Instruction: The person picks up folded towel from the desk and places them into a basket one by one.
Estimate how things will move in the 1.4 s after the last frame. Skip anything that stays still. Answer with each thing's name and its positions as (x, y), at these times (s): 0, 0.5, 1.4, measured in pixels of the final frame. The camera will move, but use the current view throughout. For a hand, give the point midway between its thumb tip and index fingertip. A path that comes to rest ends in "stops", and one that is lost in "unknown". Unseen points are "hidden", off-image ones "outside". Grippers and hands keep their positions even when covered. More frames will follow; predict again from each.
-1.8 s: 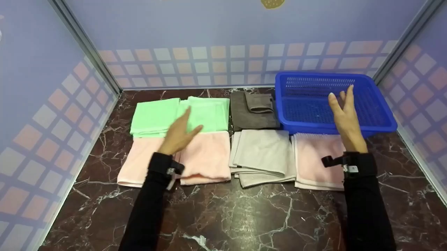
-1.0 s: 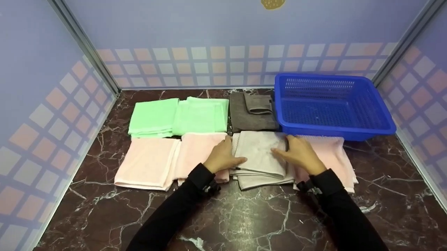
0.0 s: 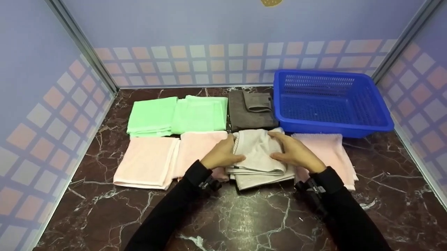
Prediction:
light grey folded towel: (260, 158) (262, 137) (300, 89)
left hand: (239, 145) (240, 125) (277, 90)
right hand: (268, 141) (271, 125) (313, 77)

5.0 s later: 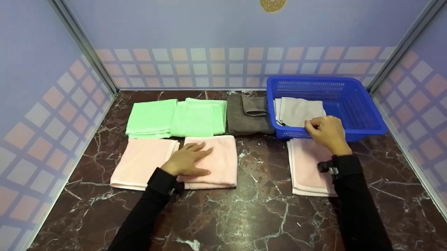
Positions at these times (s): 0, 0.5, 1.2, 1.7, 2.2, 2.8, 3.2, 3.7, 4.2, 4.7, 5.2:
pink folded towel: (209, 162) (245, 168) (263, 167) (263, 167) (262, 169) (268, 160) (279, 133) (295, 103) (301, 102) (294, 109) (294, 112)
left hand: (208, 157) (244, 163) (258, 158) (245, 152) (248, 156) (253, 145) (265, 119) (277, 90) (285, 103) (284, 117) (284, 116)
right hand: (309, 125) (308, 126) (303, 125) (282, 144) (268, 155) (269, 147) (283, 122) (301, 90) (306, 91) (303, 108) (302, 114)

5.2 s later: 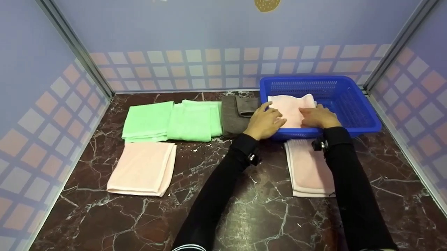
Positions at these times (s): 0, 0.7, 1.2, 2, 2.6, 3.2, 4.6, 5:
dark brown folded towel: (239, 114) (243, 117) (243, 122) (245, 152) (247, 156) (250, 161) stops
left hand: (281, 116) (239, 112) (238, 126) (251, 147) (231, 150) (233, 155) stops
right hand: (299, 113) (300, 104) (295, 111) (295, 111) (295, 120) (293, 119) (258, 150) (256, 146)

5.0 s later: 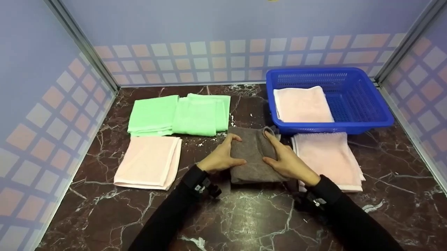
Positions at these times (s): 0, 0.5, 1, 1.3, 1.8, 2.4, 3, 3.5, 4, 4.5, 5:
dark brown folded towel: (256, 155) (261, 142) (283, 107) (304, 92) (306, 96) (300, 103) stops
pink folded towel: (149, 162) (149, 162) (149, 162) (149, 162) (149, 162) (149, 162) (149, 162) (149, 162) (150, 163) (182, 164) (229, 166)
left hand: (241, 148) (246, 133) (266, 107) (283, 98) (290, 109) (285, 119) (285, 118) (242, 125) (133, 159) (168, 163) (213, 163)
right hand: (261, 141) (269, 129) (292, 95) (312, 80) (312, 87) (306, 101) (320, 93) (316, 104) stops

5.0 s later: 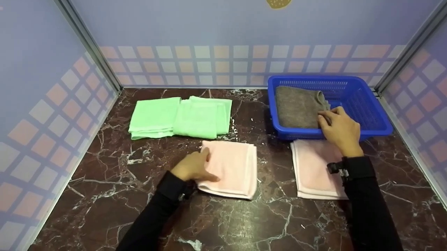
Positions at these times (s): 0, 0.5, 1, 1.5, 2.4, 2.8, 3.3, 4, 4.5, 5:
pink folded towel: (228, 169) (237, 170) (238, 170) (237, 170) (245, 143) (269, 114) (299, 99) (300, 105) stops
left hand: (212, 166) (219, 163) (218, 161) (218, 164) (225, 145) (254, 119) (279, 107) (287, 113) (286, 124) (286, 124)
right hand: (316, 112) (316, 112) (273, 130) (246, 162) (255, 142) (283, 120) (311, 106) (318, 107) (319, 113) (319, 115)

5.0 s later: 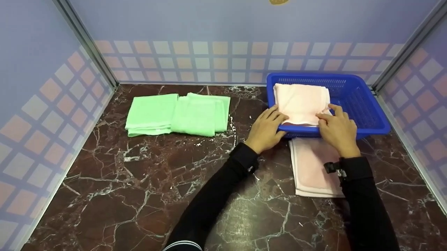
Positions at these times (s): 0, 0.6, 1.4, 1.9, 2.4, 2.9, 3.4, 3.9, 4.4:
blue plastic basket: (326, 105) (326, 105) (326, 105) (327, 105) (326, 106) (300, 105) (288, 105) stops
left hand: (284, 122) (284, 121) (237, 107) (178, 114) (182, 116) stops
right hand: (317, 113) (317, 113) (355, 104) (378, 112) (376, 112) (351, 109) (337, 108) (333, 109) (333, 109)

